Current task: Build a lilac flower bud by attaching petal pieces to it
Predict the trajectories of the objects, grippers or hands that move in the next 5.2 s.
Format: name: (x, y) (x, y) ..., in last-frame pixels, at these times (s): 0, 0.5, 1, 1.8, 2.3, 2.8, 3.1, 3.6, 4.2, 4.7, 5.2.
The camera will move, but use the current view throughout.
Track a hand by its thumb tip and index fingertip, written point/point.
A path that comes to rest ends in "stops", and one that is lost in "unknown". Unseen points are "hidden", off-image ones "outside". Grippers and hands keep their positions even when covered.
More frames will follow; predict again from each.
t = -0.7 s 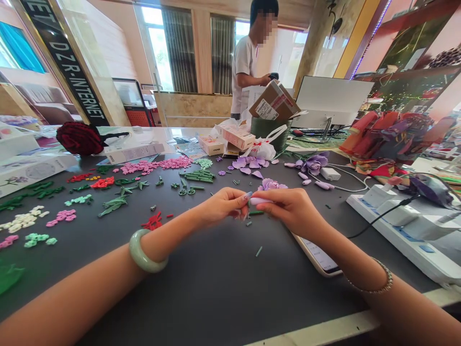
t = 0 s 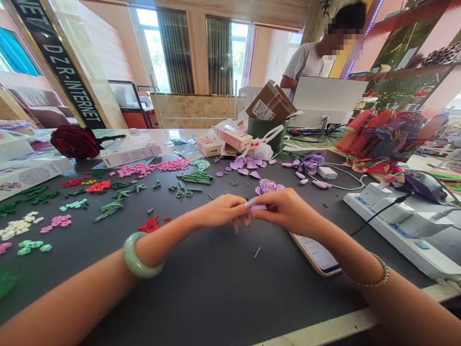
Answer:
lilac flower bud: (251, 204) (239, 183) (228, 179) (229, 183) (231, 184) (230, 185) (231, 188) (236, 188) (245, 193) stops
lilac petal piece: hidden hidden hidden hidden hidden (267, 176) (256, 228) (256, 220) (260, 195) (254, 203) (255, 204)
left hand: (259, 205)/(248, 223) (243, 182)/(242, 197) (228, 176)/(236, 186) (229, 180)/(235, 193) (233, 179)/(237, 195) (231, 181)/(237, 192) (231, 180)/(238, 195) (238, 184)/(243, 197) (247, 195)/(250, 203) (244, 192)/(242, 198) (246, 194)/(241, 202)
right hand: (249, 214)/(247, 218) (281, 167)/(280, 165) (281, 167)/(282, 162) (271, 166)/(270, 163) (273, 167)/(273, 164) (262, 172)/(261, 168) (263, 227)/(262, 231) (261, 223)/(262, 224) (259, 194)/(261, 200) (257, 204)/(254, 207) (256, 203)/(255, 210)

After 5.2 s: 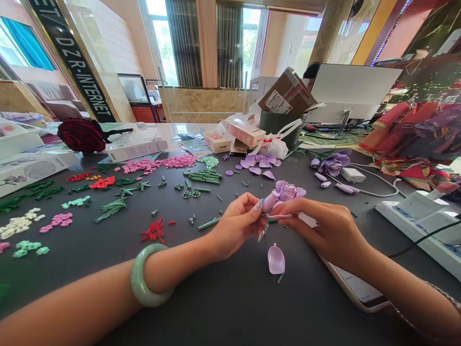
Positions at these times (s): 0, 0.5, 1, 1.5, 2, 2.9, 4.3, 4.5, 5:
lilac flower bud: (269, 203) (270, 204) (273, 205) (265, 205) (255, 197) (261, 206) (271, 214) stops
lilac petal piece: (279, 216) (278, 216) (278, 217) (276, 212) (284, 208) (284, 219) (275, 228) stops
left hand: (270, 204)/(260, 211) (270, 205)/(261, 210) (271, 206)/(262, 212) (284, 224)/(259, 212) (249, 183)/(265, 207) (255, 191)/(269, 218) (277, 208)/(277, 228) (276, 207)/(283, 228) (268, 201)/(267, 224)
right hand: (282, 215)/(280, 224) (278, 216)/(280, 225) (277, 217)/(279, 226) (277, 215)/(273, 207) (287, 205)/(279, 208) (274, 225)/(279, 230) (273, 225)/(276, 242) (272, 226)/(280, 246) (273, 229)/(279, 250)

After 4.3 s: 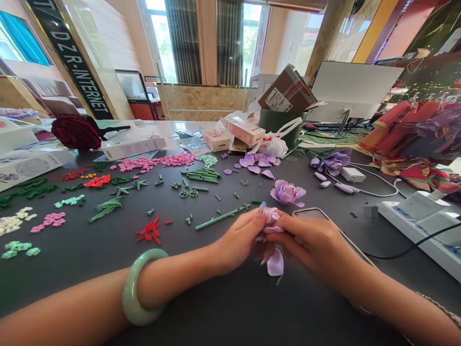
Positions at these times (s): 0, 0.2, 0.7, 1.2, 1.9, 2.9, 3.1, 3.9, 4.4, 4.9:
lilac flower bud: (270, 215) (271, 215) (268, 214) (267, 213) (267, 214) (274, 215) (275, 218) (255, 206) (257, 207) (262, 217)
lilac petal piece: (274, 230) (273, 231) (272, 233) (267, 248) (266, 248) (279, 230) (279, 225) hidden hidden hidden
lilac petal piece: (275, 263) (275, 263) (275, 263) (275, 263) (275, 263) (275, 263) (275, 263) (274, 264) (283, 231) (280, 237)
left hand: (276, 210)/(276, 230) (275, 209)/(282, 230) (266, 201)/(265, 225) (262, 202)/(266, 227) (260, 207)/(266, 232) (266, 213)/(268, 231) (273, 218)/(272, 234) (254, 190)/(266, 216) (253, 192)/(262, 209) (258, 194)/(264, 217)
right hand: (272, 227)/(275, 244) (271, 228)/(279, 248) (271, 231)/(277, 252) (280, 253)/(263, 250) (289, 254)/(267, 250) (280, 235)/(282, 242) (280, 229)/(283, 223) (281, 262)/(281, 275) (293, 233)/(285, 243) (276, 242)/(280, 247)

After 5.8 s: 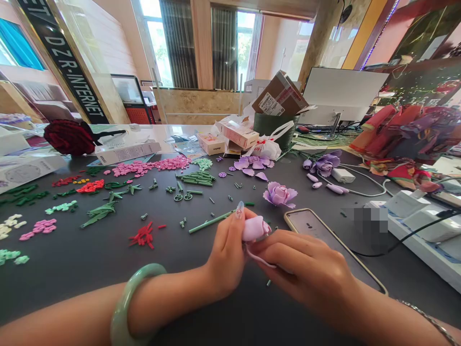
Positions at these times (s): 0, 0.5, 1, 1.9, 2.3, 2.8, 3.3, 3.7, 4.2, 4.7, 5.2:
lilac flower bud: (254, 229) (253, 233) (255, 232) (257, 235) (260, 235) (269, 221) (268, 229) (262, 218) stops
lilac petal piece: (259, 259) (256, 262) (257, 261) (258, 243) (260, 242) hidden hidden hidden hidden hidden hidden
left hand: (246, 208)/(257, 232) (240, 211)/(252, 233) (242, 210)/(253, 232) (250, 211)/(256, 234) (255, 211)/(258, 234) (265, 216)/(270, 215) (280, 248)/(275, 224) (269, 233)/(268, 215) (266, 234)/(267, 215) stops
right hand: (263, 259)/(262, 276) (263, 260)/(264, 280) (264, 259)/(266, 281) (261, 243)/(267, 226) (261, 240)/(254, 223) (266, 224)/(274, 223) (264, 220)/(274, 229) (276, 200)/(281, 212) (274, 199)/(286, 214) (275, 199)/(289, 215) (294, 183)/(298, 192)

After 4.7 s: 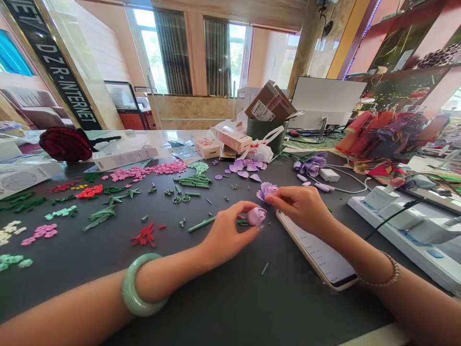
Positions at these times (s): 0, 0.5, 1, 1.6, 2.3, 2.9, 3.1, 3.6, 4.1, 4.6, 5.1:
lilac flower bud: (256, 216) (255, 216) (256, 219) (255, 221) (255, 222) (255, 223) (255, 223) (257, 226) stops
open purple flower head: (267, 191) (267, 191) (267, 191) (271, 194) (276, 194) (278, 191) stops
left hand: (258, 229)/(260, 212) (256, 229)/(259, 212) (256, 231)/(262, 214) (255, 233)/(261, 220) (255, 233)/(260, 221) (255, 233)/(261, 222) (255, 233)/(260, 220) (267, 237)/(260, 222) (259, 235)/(262, 222) (260, 236)/(262, 221) (265, 245)/(261, 219)
right hand: (266, 196)/(278, 210) (282, 181)/(286, 190) (280, 191)/(272, 186) (275, 192)/(271, 186) (274, 203)/(269, 183) (279, 192)/(277, 176) (286, 183)/(287, 172) (289, 197)/(295, 202) stops

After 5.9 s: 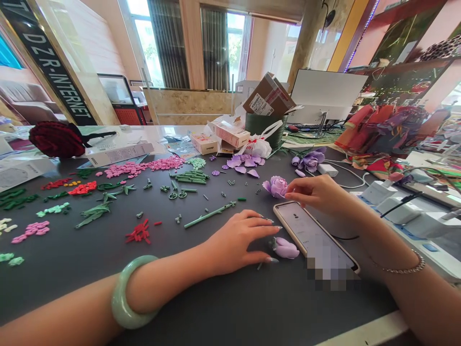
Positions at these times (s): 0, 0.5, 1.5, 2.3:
lilac flower bud: (285, 249) (285, 248) (270, 233) (267, 233)
left hand: (273, 264)/(282, 234) (278, 263)/(282, 236) (262, 237)/(268, 226) (258, 235)/(262, 224)
right hand: (283, 195)/(288, 200) (281, 199)/(287, 204) (303, 179)/(306, 187) (291, 187)/(296, 194)

